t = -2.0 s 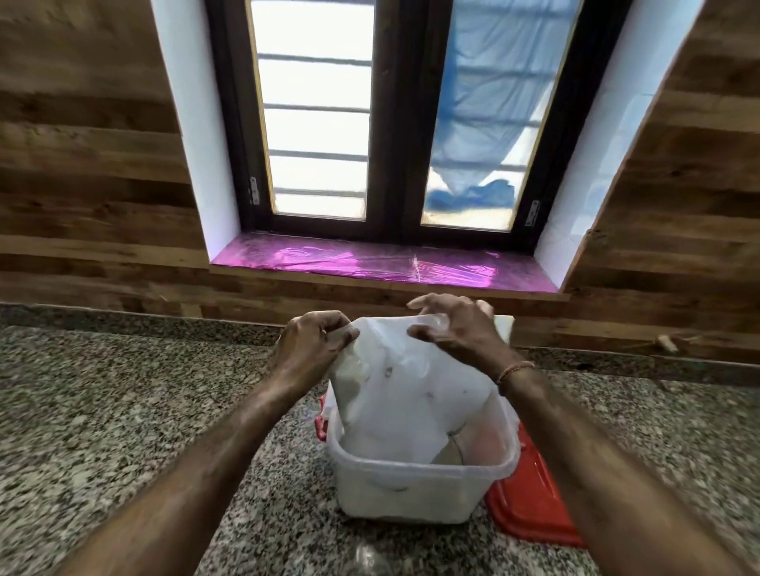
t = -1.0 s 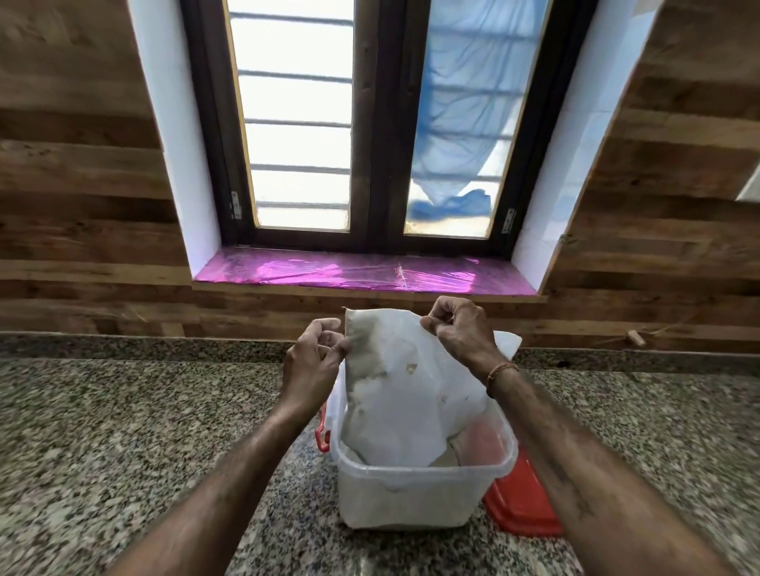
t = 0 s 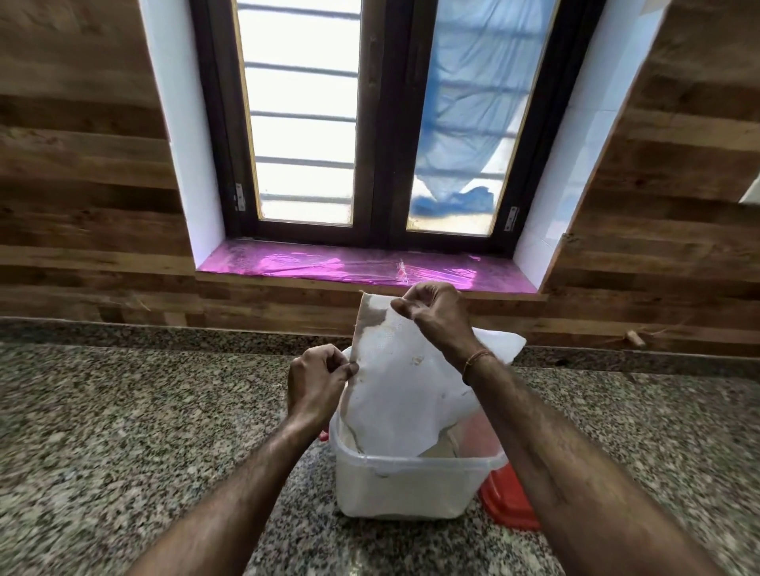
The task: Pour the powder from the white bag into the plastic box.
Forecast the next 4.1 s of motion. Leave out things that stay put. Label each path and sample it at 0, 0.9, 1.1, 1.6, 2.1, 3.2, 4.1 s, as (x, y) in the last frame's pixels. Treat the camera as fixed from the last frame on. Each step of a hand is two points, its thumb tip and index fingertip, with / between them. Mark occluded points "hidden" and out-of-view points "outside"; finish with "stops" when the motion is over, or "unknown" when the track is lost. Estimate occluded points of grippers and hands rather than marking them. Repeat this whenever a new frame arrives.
white plastic bag: (404, 378) (404, 388) (405, 386) (409, 381) (417, 381) (421, 380) (424, 378)
left hand: (357, 368)/(348, 375) (375, 314)/(375, 313) (391, 318)/(386, 322) (361, 310)/(354, 308) (372, 310)/(374, 308) (359, 324)/(358, 326) (382, 308)/(367, 317)
right hand: (390, 303)/(399, 309) (391, 328)/(401, 333) (394, 313)/(406, 315) (388, 322)/(399, 324) (389, 307)/(399, 309) (391, 316)/(392, 308) (477, 315)/(473, 316)

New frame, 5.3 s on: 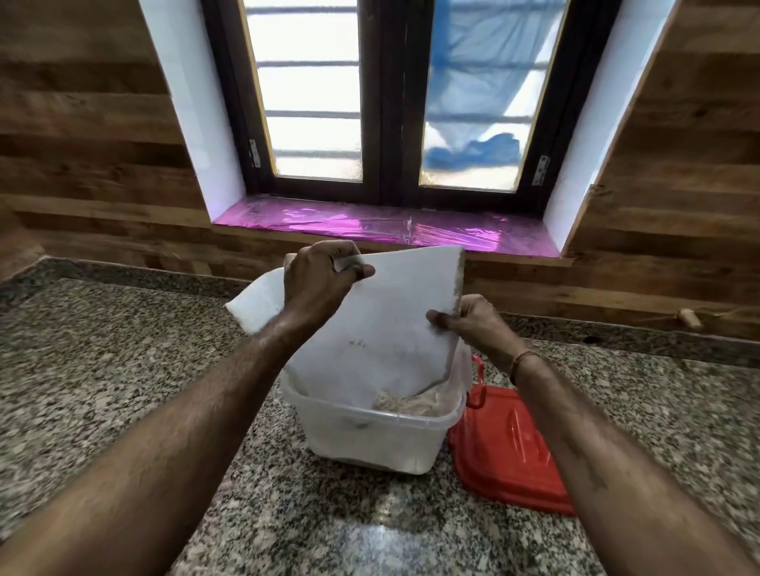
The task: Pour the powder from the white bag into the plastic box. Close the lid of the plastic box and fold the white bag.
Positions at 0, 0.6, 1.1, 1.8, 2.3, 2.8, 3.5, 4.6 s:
white plastic bag: (370, 327) (367, 304) (369, 297) (360, 302) (372, 300) (378, 293) (357, 275) (188, 406)
left hand: (373, 260)/(360, 268) (287, 274)/(258, 280) (283, 287)/(273, 282) (293, 294)/(288, 285) (310, 303)/(300, 290) (291, 293)/(290, 283) (262, 272)/(256, 272) (98, 407)/(84, 404)
right hand: (425, 318)/(430, 320) (440, 302)/(436, 318) (460, 298)/(462, 307) (453, 321)/(456, 324) (457, 308)/(450, 298) (446, 319)/(449, 324) (430, 270)/(423, 277) (241, 407)/(252, 401)

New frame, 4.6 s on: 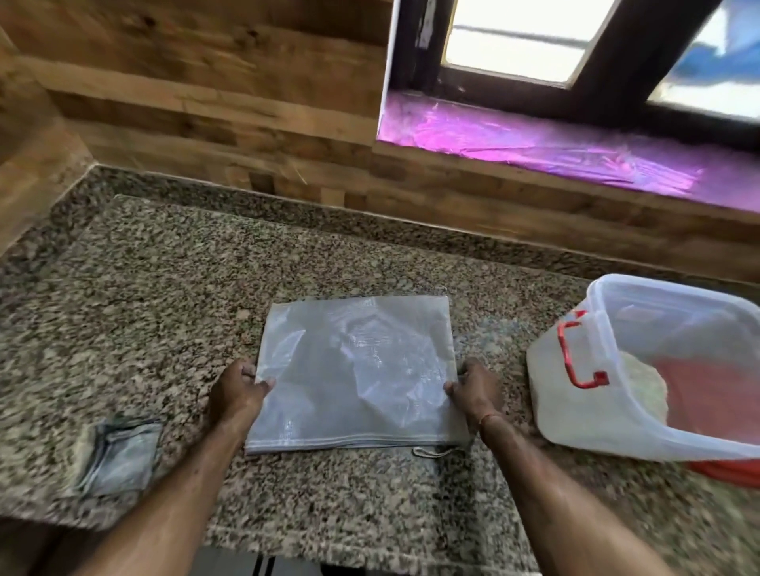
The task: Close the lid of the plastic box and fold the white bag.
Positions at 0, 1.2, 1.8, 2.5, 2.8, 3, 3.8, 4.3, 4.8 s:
white plastic bag: (356, 374) (324, 357) stops
translucent plastic box: (653, 374) (653, 374) (634, 369) (679, 377) (686, 424) stops
red plastic lid: (718, 428) (718, 428) (716, 418) outside outside outside (707, 359) (702, 357) (700, 358)
left hand: (273, 384)/(258, 382) outside outside outside outside outside (688, 339)/(602, 307) (695, 333)/(571, 306) (674, 331)/(618, 315)
right hand: (447, 386)/(457, 379) outside outside outside outside outside outside outside outside

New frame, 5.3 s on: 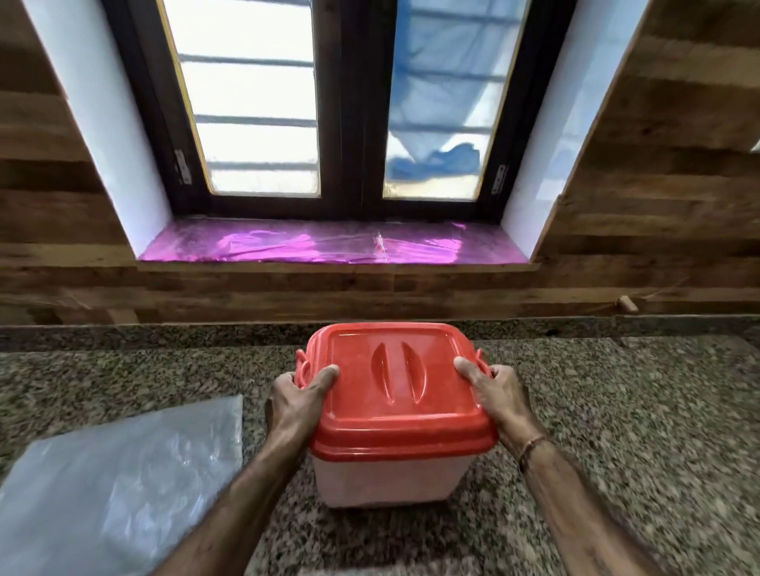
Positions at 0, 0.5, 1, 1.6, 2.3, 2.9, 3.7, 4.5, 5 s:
white plastic bag: (119, 489) (119, 489) (119, 489) (119, 489) (161, 499) (165, 524) (173, 569) (149, 474) (146, 572)
translucent plastic box: (392, 470) (388, 371) (386, 375) (396, 358) stops
red plastic lid: (398, 382) (390, 300) stops
left hand: (333, 367)/(315, 378) (344, 283)/(330, 305) (347, 280)/(327, 303) (211, 404)/(166, 404) outside outside (46, 575)/outside outside outside
right hand: (457, 360)/(462, 380) (433, 285)/(439, 307) (433, 282)/(439, 302) (278, 384)/(291, 356) (204, 497)/(212, 503) (160, 569)/(166, 570) (211, 564)/(203, 572) (190, 492)/(187, 513) outside

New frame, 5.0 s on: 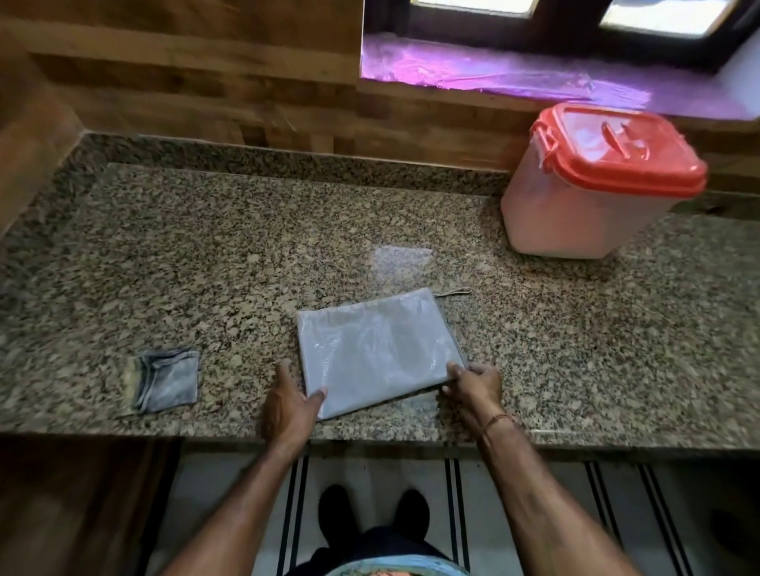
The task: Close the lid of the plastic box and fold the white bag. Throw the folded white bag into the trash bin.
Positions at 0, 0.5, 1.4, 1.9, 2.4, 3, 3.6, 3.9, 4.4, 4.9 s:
white plastic bag: (378, 353) (375, 342) (375, 333) (372, 285) (377, 356) outside outside outside outside outside
left hand: (324, 389)/(289, 364) (352, 399)/(335, 373) (347, 331)/(345, 331) (330, 281)/(329, 309) (358, 364)/(330, 372) outside outside outside outside outside
right hand: (449, 369)/(452, 374) (408, 363)/(406, 366) (420, 325)/(416, 337) (420, 289)/(415, 307) (410, 357)/(418, 355) (162, 575)/(178, 553) outside outside outside outside

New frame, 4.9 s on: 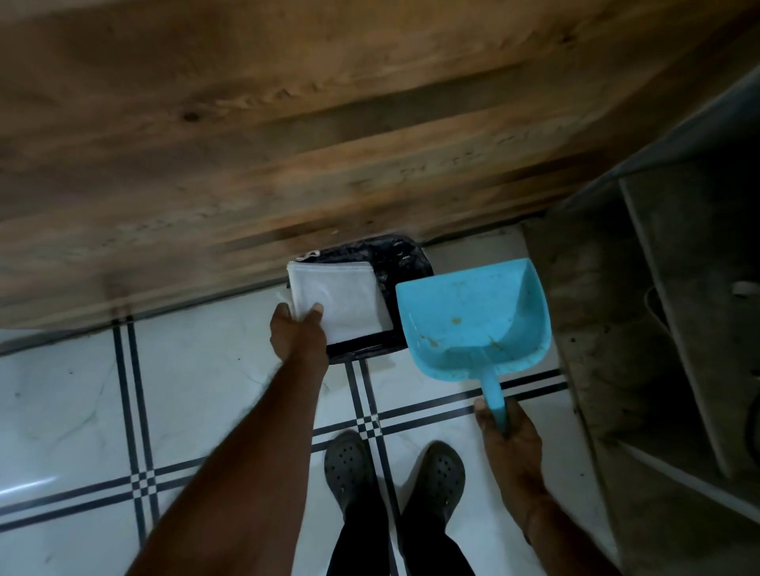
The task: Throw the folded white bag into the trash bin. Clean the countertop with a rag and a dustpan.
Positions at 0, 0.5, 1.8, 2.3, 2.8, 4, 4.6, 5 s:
blue dustpan: (475, 323) (451, 330) hidden hidden hidden hidden hidden hidden
left hand: (318, 306)/(293, 307) (341, 315)/(320, 309) unknown

